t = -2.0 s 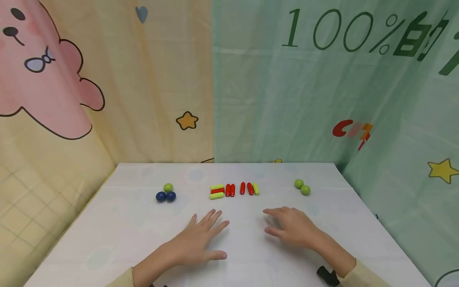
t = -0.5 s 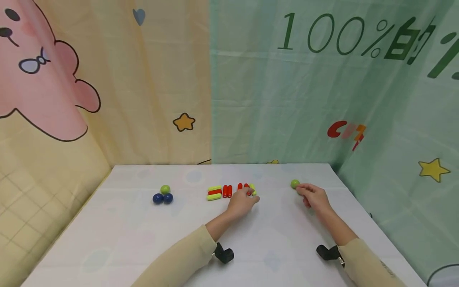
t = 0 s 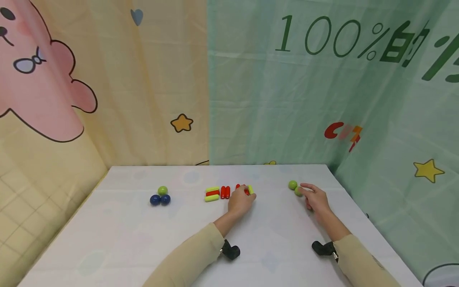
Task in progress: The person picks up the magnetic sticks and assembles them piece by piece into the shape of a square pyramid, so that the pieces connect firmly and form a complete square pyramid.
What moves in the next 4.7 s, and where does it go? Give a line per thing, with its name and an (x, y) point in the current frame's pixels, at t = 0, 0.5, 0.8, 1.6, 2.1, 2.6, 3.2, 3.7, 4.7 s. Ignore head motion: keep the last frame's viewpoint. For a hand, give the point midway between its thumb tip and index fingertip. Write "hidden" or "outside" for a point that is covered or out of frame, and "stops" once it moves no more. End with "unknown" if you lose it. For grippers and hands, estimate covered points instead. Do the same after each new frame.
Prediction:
lime green magnetic stick: (251, 190) (251, 190) (253, 192) (259, 198) (260, 200) stops
green magnetic ball: (298, 191) (298, 191) (299, 192) (297, 192) (291, 196) (280, 199) (273, 200) stops
left hand: (250, 191) (251, 191) (252, 193) (255, 200) (256, 203) (257, 203) (257, 203) (257, 203) (222, 208)
right hand: (300, 187) (300, 188) (300, 188) (296, 194) (289, 197) (279, 199) (271, 201) stops

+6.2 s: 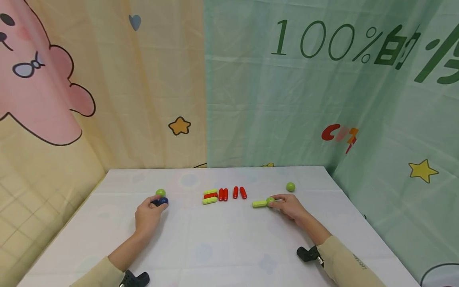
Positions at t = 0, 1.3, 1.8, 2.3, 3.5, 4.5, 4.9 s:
dark blue magnetic ball: (164, 203) (168, 204) (182, 204) (201, 206) (238, 206) (248, 209) (252, 215)
left hand: (159, 201) (165, 204) (179, 205) (199, 206) (238, 206) (248, 210) (252, 217)

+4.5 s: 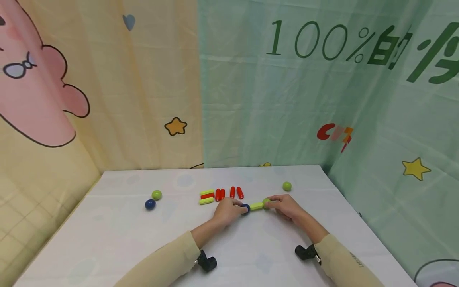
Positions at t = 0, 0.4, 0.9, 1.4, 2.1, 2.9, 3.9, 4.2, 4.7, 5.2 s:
lime green magnetic stick: (256, 206) (259, 209) (261, 213) stops
dark blue magnetic ball: (245, 209) (249, 215) (260, 224) (266, 224) stops
red magnetic stick: (240, 193) (240, 193) (240, 193) (240, 193) (240, 193) (240, 191) (248, 198) (248, 201) stops
left hand: (244, 209) (248, 217) (259, 229) (264, 229) (243, 198) (241, 193) (247, 201) (248, 204) stops

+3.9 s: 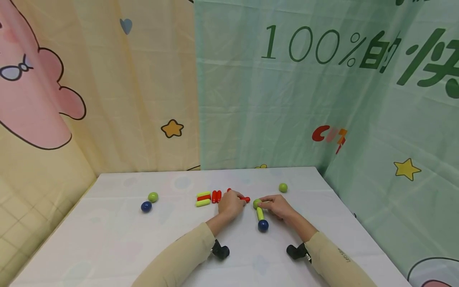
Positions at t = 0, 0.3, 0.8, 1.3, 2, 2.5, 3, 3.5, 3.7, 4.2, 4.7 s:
left hand: (243, 202) (244, 206) (247, 207) (247, 206) (233, 208) (208, 209) (187, 207) (161, 205) (151, 204) (138, 203) (142, 205)

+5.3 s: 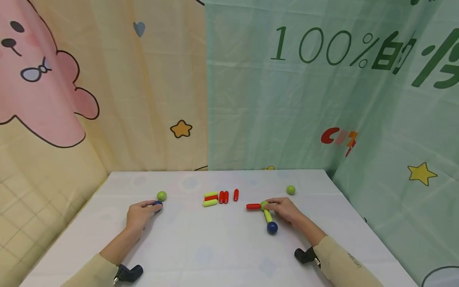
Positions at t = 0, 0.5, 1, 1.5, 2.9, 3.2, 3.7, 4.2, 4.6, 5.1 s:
green magnetic ball: (265, 206) (264, 206) (265, 206) (264, 206) (265, 206) (265, 206) (264, 206) (265, 206) (266, 207) (271, 213)
dark blue magnetic ball: (272, 228) (272, 228) (272, 228) (272, 228) (272, 228) (272, 228) (272, 228) (273, 228) (271, 229) (260, 232)
dark blue magnetic ball: (158, 206) (169, 207) (186, 206) (204, 208) (241, 207) (242, 207) (242, 206) (242, 207) (243, 205) (251, 200)
left hand: (155, 206) (168, 207) (185, 207) (204, 207) (242, 206) (243, 207) (249, 210) (270, 232) (270, 232) (260, 233)
right hand: (264, 206) (264, 206) (264, 206) (264, 206) (264, 205) (264, 206) (263, 204) (263, 205) (264, 206) (271, 214)

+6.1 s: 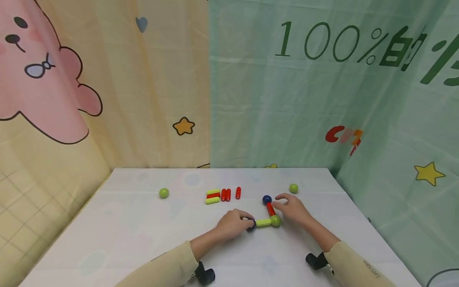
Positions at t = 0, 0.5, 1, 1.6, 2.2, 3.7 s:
red magnetic stick: (238, 193) (238, 193) (238, 193) (238, 192) (241, 193) (258, 201)
left hand: (253, 224) (253, 224) (249, 212) (238, 193) (239, 196) (255, 203)

